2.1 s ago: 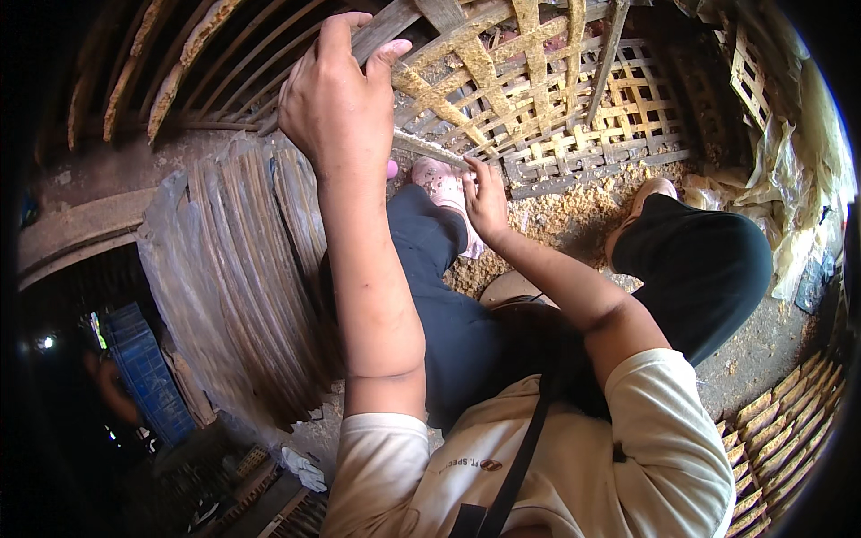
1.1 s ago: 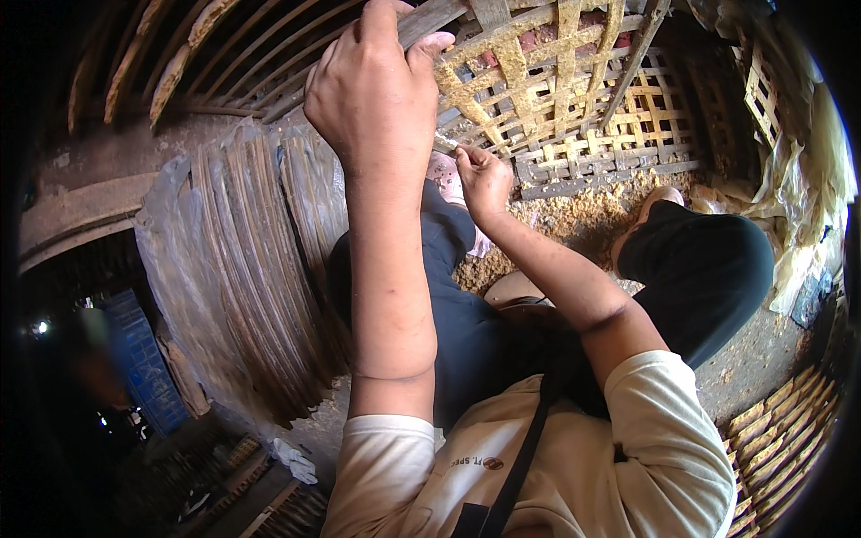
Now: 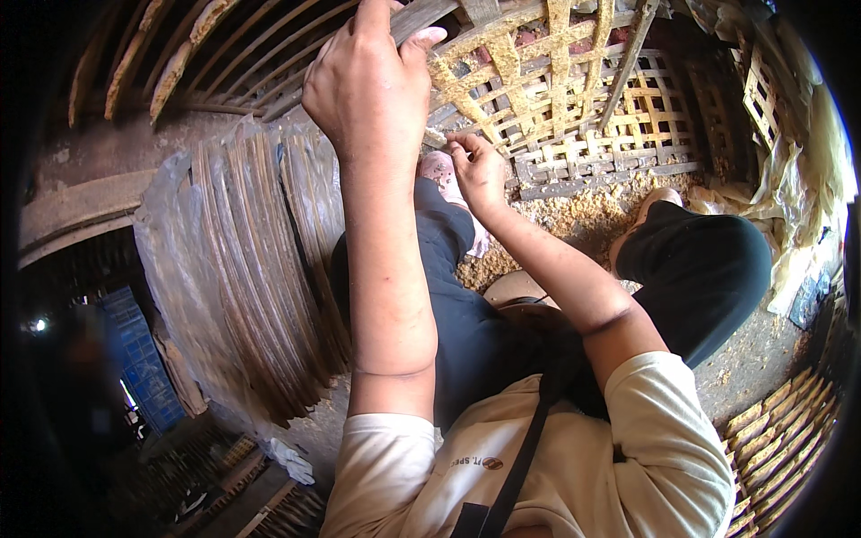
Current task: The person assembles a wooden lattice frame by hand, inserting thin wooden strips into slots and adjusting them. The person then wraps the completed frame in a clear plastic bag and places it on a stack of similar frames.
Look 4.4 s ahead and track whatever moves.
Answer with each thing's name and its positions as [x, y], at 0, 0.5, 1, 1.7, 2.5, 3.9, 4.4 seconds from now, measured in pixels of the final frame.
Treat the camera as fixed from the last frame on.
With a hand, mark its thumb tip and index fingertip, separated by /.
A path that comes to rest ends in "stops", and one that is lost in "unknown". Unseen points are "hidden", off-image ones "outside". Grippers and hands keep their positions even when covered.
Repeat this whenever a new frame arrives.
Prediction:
left hand: [438, 32]/[386, 12] [437, 30]/[384, 11] [434, 29]/[383, 10] [414, 17]/[375, 6] [414, 17]/[366, 17] stops
right hand: [454, 146]/[449, 141] [436, 135]/[437, 133] [452, 136]/[455, 129] [447, 150]/[448, 135] [439, 142]/[437, 139] [416, 129]/[416, 130] [423, 135]/[426, 131]

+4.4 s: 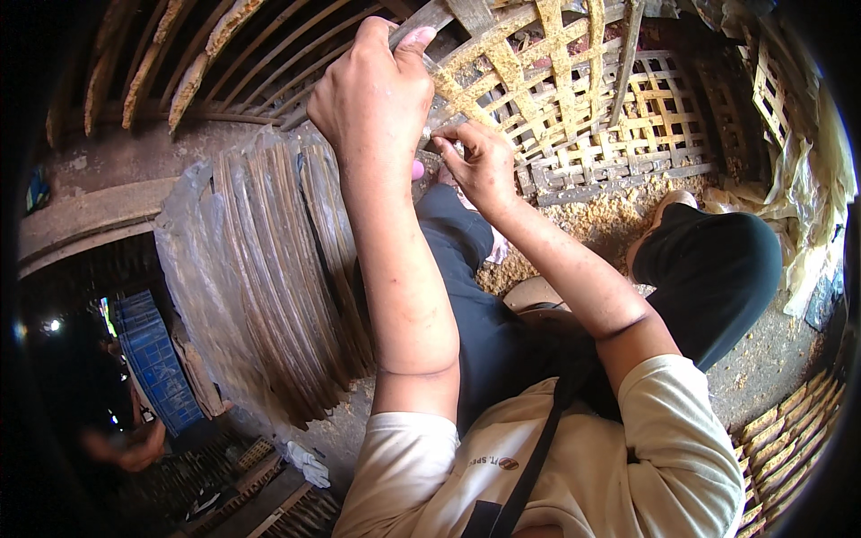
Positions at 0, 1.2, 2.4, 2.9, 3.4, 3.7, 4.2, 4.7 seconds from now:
woven bamboo lattice frame: [527, 67] [532, 69] [194, 131] [173, 322] [217, 318] [217, 311] [199, 306] [199, 306]
left hand: [427, 33]/[383, 34] [439, 32]/[393, 34] [175, 452]/[178, 415] [239, 408]/[244, 393] [270, 398]/[276, 386] [280, 401]/[280, 392] [262, 416]/[253, 416] unknown
right hand: [439, 144]/[442, 141] [420, 145]/[419, 125] [631, 200]/[629, 187] [613, 203]/[613, 187] [606, 208]/[607, 192] [589, 217]/[588, 200] [585, 203]/[591, 194] [597, 205]/[603, 195]

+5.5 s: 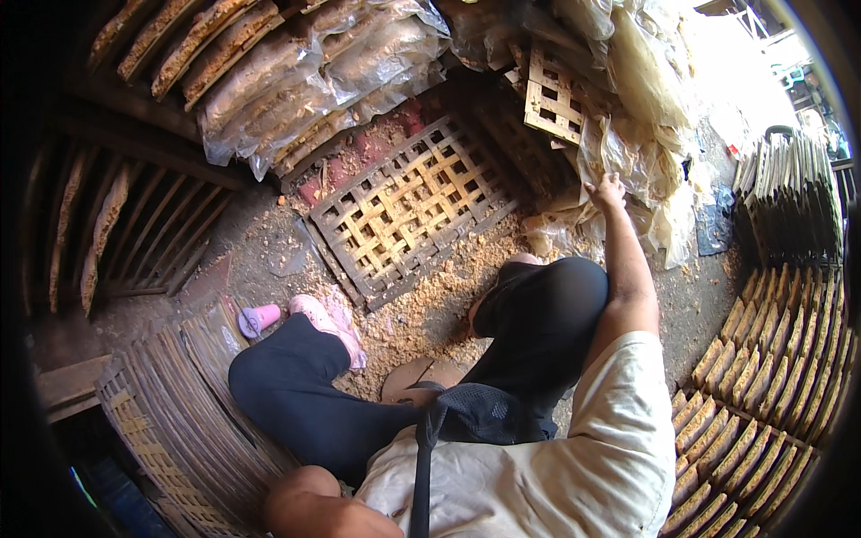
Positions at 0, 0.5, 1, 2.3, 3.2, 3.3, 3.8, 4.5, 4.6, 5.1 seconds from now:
clear stained plastic bag: hidden [642, 68] [584, 67] [328, 274] [347, 289] [347, 295] [337, 289] [353, 298] [357, 289] [346, 296]
left hand: outside outside outside [276, 261]/[283, 245] [309, 275]/[304, 272] [319, 276]/[312, 270] outside [322, 290]/[313, 275] [325, 283]/[316, 273] [319, 275]/[313, 266]
right hand: [586, 183]/[607, 169] [661, 109]/[662, 98] [610, 1]/outside [351, 261]/[346, 237] [343, 236]/[348, 216] [337, 255]/[335, 222] [349, 251]/[350, 242] [343, 278]/[343, 264] [344, 266]/[346, 250] [358, 278]/[355, 258]

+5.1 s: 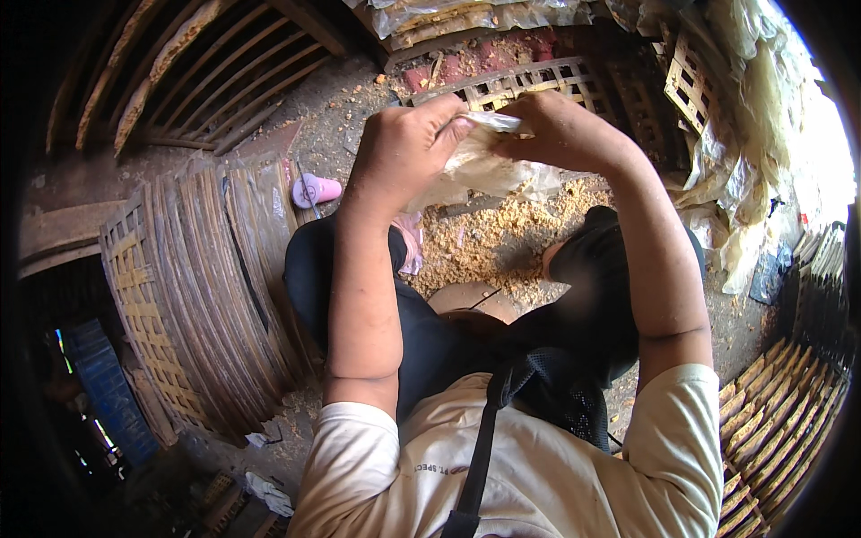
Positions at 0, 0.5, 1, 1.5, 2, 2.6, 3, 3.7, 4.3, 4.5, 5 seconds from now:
clear stained plastic bag: [482, 164] [474, 153] [474, 144] [471, 148] [500, 156] [487, 125] [484, 107] [432, 136] [411, 130] [411, 136] [375, 128]
left hand: [467, 125]/[459, 114] [442, 115]/[432, 108] [437, 112]/[428, 107] [470, 121]/[449, 112] [505, 134]/[487, 121] [452, 87]/[436, 96] [474, 100]/[462, 92] [413, 77]/[404, 69] [349, 73]/[341, 65] [366, 77]/[357, 67] [276, 81]/[275, 75]
right hand: [500, 151]/[499, 131] [528, 137]/[525, 118] [513, 128]/[518, 113] [513, 129]/[510, 111] [495, 132]/[488, 109] [509, 109]/[526, 89] [472, 122]/[480, 102] [476, 150]/[487, 130] [512, 145]/[512, 119] [457, 139]/[465, 119] [491, 152]/[487, 112]

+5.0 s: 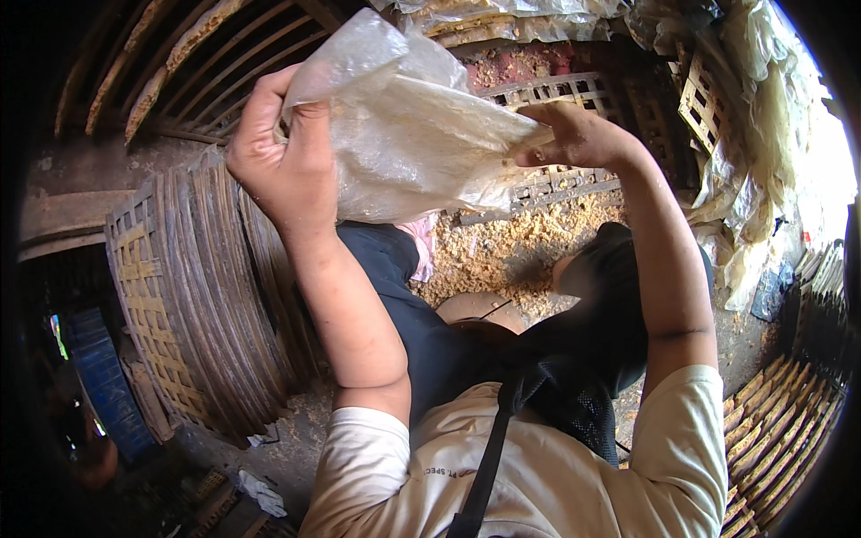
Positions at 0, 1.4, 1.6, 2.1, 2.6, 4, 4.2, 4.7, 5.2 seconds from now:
clear stained plastic bag: [410, 134] [395, 139] [384, 140] [438, 150] [504, 193] [496, 170] [496, 152] [478, 140] [510, 157]
left hand: [320, 77]/[317, 71] [255, 95]/[255, 89] [224, 107]/[229, 100] [451, 112]/[412, 35] [508, 140]/[506, 135] [498, 102]/[485, 107] [463, 79]/[456, 91] [433, 72]/[383, 24] [511, 101]/[505, 106]
right hand: [518, 166]/[513, 126] [544, 155]/[549, 151] [526, 163]/[522, 139] [538, 136]/[529, 121] [528, 158]/[523, 121] [531, 147]/[538, 150] [565, 160]/[568, 143] [557, 107]/[556, 100] [555, 140]/[549, 108]

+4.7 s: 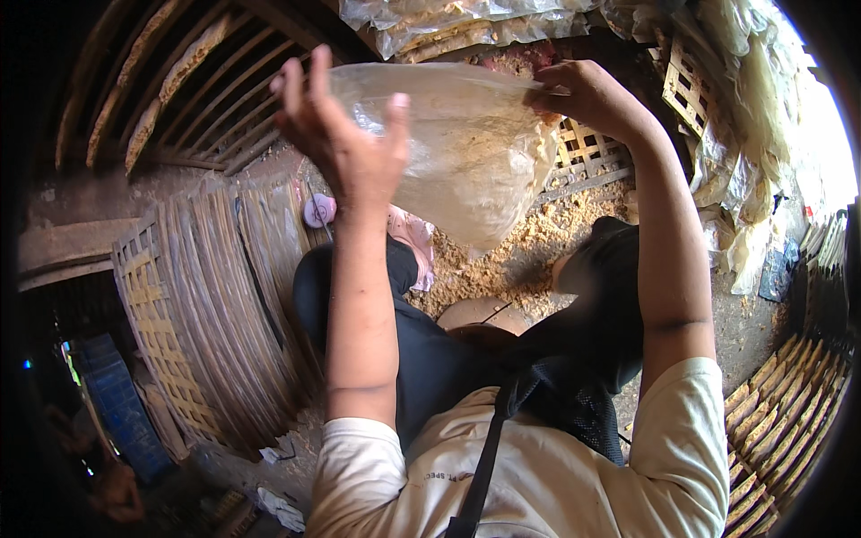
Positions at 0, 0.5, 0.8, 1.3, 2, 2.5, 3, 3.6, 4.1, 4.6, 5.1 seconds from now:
clear stained plastic bag: [457, 148] [488, 161] [490, 171] [482, 171] [477, 171] [461, 175] [443, 165] [429, 156] [399, 159] [451, 164] [480, 190]
left hand: [399, 88]/[345, 49] [482, 106]/[478, 111] [482, 101]/[476, 111] [455, 98]/[447, 113] [451, 91]/[446, 99] [431, 90]/[423, 96] [376, 78]/[376, 87] [312, 90]/[327, 94] [244, 115]/[275, 114] [456, 128]/[453, 80] [469, 131]/[459, 130]
right hand: [531, 106]/[531, 99] [532, 139]/[524, 108] [510, 137]/[510, 117] [521, 124]/[518, 106] [493, 134]/[497, 130] [478, 164]/[490, 149] [486, 168]/[494, 165] [529, 160]/[531, 146] [520, 155]/[524, 153] [499, 139]/[497, 127] [483, 158]/[479, 121]

